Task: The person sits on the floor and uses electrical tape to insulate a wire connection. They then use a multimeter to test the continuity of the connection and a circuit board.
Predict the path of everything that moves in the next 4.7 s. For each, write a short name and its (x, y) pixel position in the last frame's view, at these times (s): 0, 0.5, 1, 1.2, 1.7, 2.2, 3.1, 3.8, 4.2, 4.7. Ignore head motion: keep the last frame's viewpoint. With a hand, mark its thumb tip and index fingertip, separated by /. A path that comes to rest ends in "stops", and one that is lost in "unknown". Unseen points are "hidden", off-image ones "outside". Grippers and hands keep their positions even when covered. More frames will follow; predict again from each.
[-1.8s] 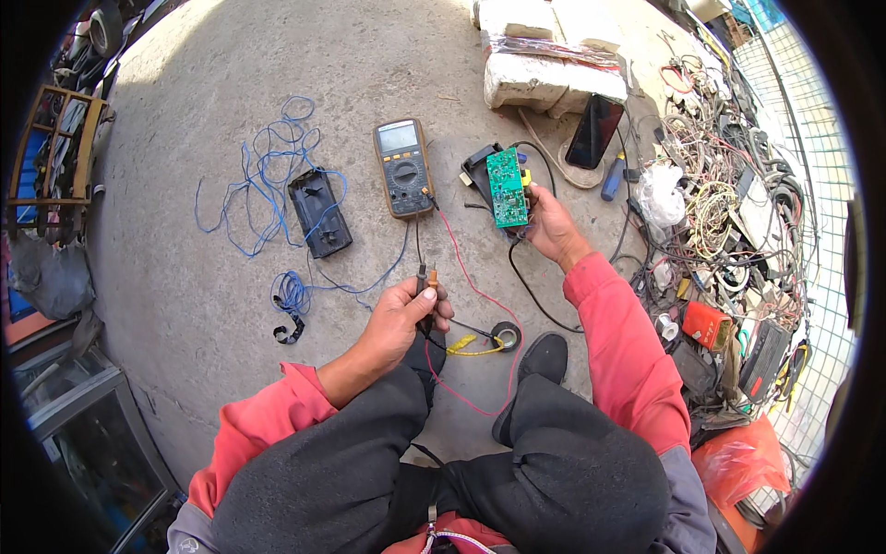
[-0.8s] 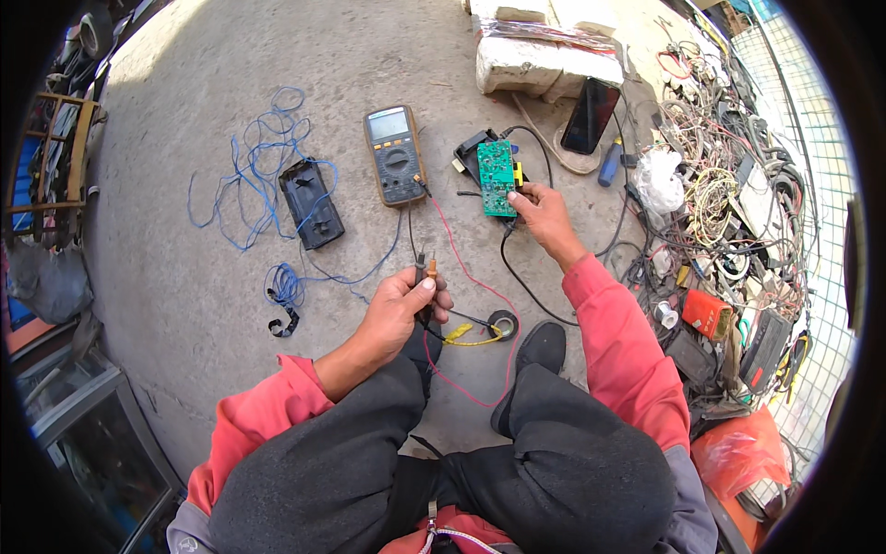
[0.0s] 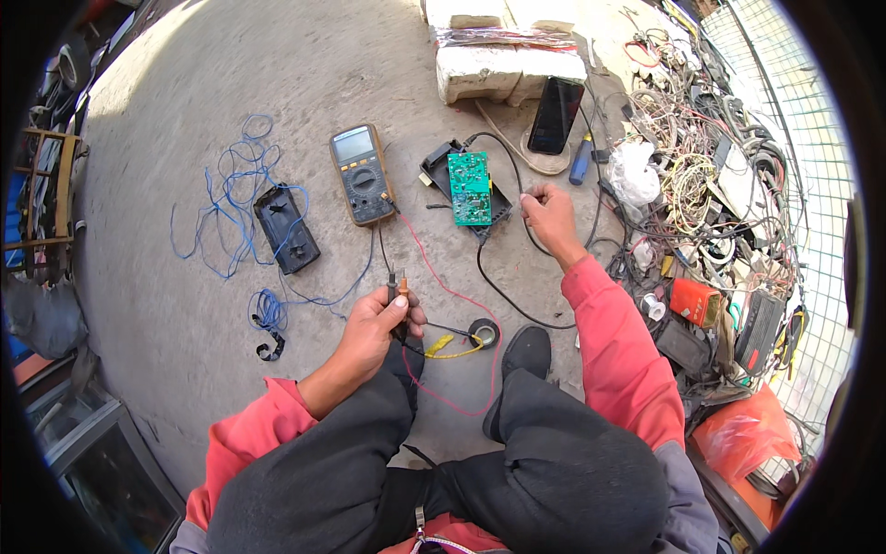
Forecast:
black and orange multimeter probes: (397, 296) (391, 298) (395, 300) (398, 298) (411, 305) (412, 307) (401, 312) (412, 302) (396, 321) (421, 326)
black output cable with block connector: (609, 191) (609, 191) (609, 191) (609, 191) (609, 191) (609, 191) (609, 191) (609, 191) (607, 193) (633, 247)
black mains power cord: (527, 222) (557, 256) (564, 256) (567, 256) (571, 260) stops
left hand: (405, 296)/(414, 303) (399, 295)/(409, 302) (402, 298)/(411, 303) (405, 299)/(414, 305) (419, 306)/(426, 312) (420, 308)/(429, 314) (408, 307)/(419, 311) (420, 301)/(428, 308) (404, 321)/(415, 323) (430, 327)/(437, 332)
right hand: (522, 197)/(524, 195) (562, 112)/(551, 122) (600, 124)/(591, 129) (611, 148)/(602, 155) (646, 225)/(639, 226) (552, 431)/(553, 430) (552, 378)/(553, 385) (626, 237)/(626, 227) (608, 221)/(612, 211) (629, 275)/(638, 262)

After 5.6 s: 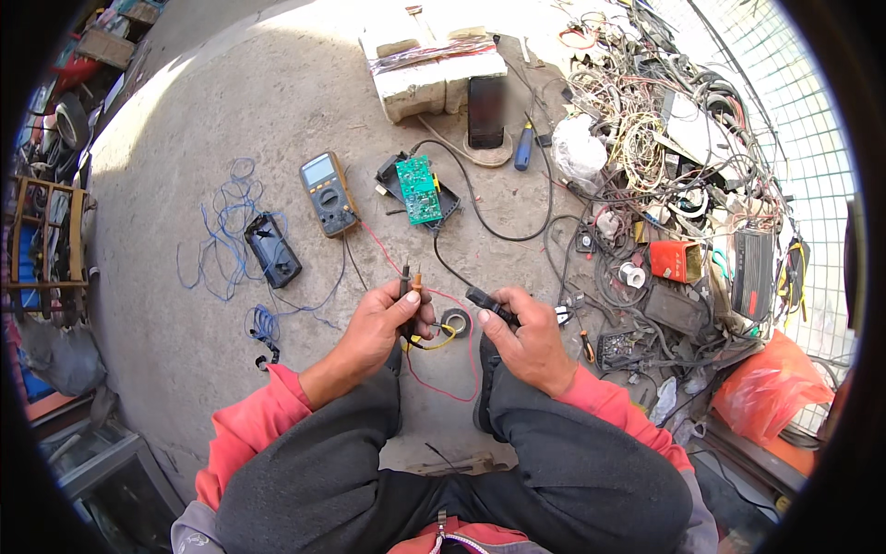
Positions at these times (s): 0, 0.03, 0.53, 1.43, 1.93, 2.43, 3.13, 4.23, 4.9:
black and orange multimeter probes: (410, 291) (409, 291) (416, 289) (416, 299) (415, 300) (416, 302) (417, 307) stops
black output cable with block connector: (486, 301) (485, 301) (485, 297) (461, 319) (459, 323) stops
left hand: (415, 293)/(426, 298) (415, 293)/(426, 298) (421, 288)/(433, 298) (425, 300)/(436, 309) (434, 308)/(440, 310) (440, 313)/(442, 312) (445, 322)/(449, 313) stops
right hand: (485, 316)/(495, 304) (485, 316)/(495, 304) (487, 313)/(495, 303) (473, 335)/(477, 318) (471, 337)/(473, 320) (470, 340)/(472, 323) stops

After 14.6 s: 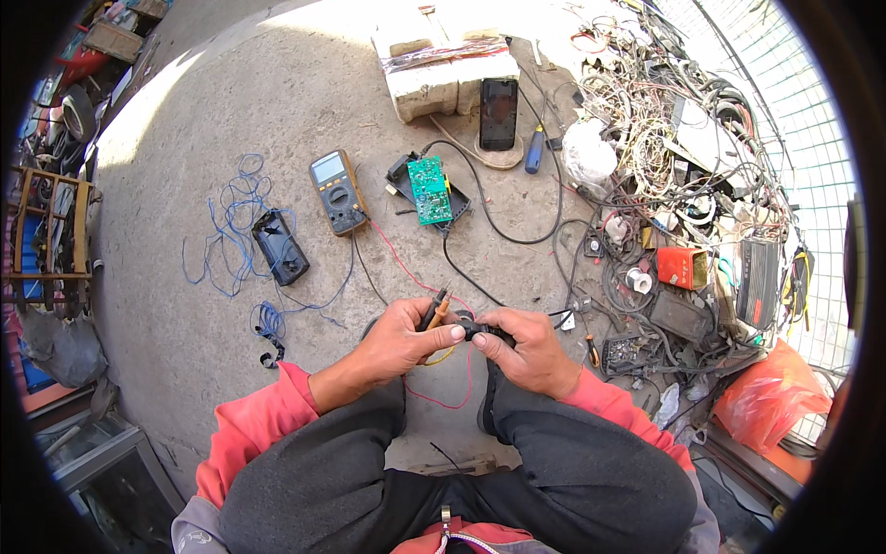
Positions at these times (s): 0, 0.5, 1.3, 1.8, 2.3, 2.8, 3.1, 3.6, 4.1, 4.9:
black and orange multimeter probes: (435, 313) (433, 311) (432, 307) (423, 301) (422, 298) (424, 299) (425, 300) (432, 306) stops
black output cable with block connector: (472, 330) (471, 326) (469, 321) (466, 310) (466, 306) (468, 308) (470, 310) (472, 314) stops
left hand: (466, 330)/(460, 331) (466, 327)/(459, 328) (463, 324)/(457, 325) (454, 310)/(460, 309) (450, 307)/(451, 311) unknown
right hand: (477, 341)/(482, 325) (479, 338)/(484, 322) (485, 329)/(491, 312) (506, 323)/(512, 321) (483, 344)/(488, 344) (475, 335)/(475, 334) (480, 324)/(468, 324) (486, 311)/(471, 316) (487, 312)/(471, 317) (492, 308)/(478, 311)

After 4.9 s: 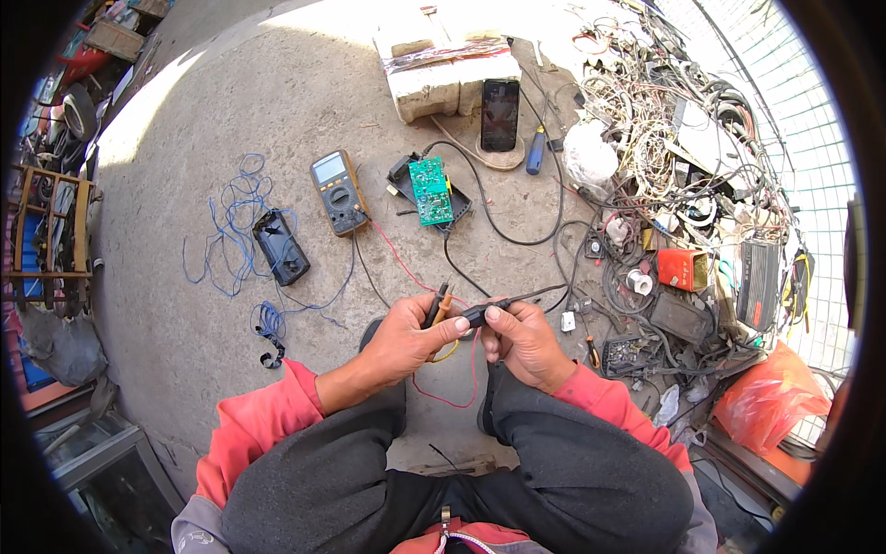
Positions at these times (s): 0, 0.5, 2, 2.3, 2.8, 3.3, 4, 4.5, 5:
black and orange multimeter probes: (438, 307) (437, 307) (446, 307) (450, 311) (454, 312) (460, 310) stops
black output cable with block connector: (476, 316) (479, 315) (502, 294) (504, 292) (513, 277) (511, 263) (507, 261) stops
left hand: (472, 321)/(465, 322) (470, 318)/(466, 321) (451, 310)/(468, 317) (457, 317)/(471, 323) (466, 313)/(478, 323) (471, 308)/(483, 321) stops
right hand: (493, 309)/(479, 313) (496, 305)/(482, 311) (516, 287)/(507, 297) (520, 282)/(510, 294) (529, 265)/(512, 277) (532, 250)/(510, 264) (528, 246)/(507, 263) stops

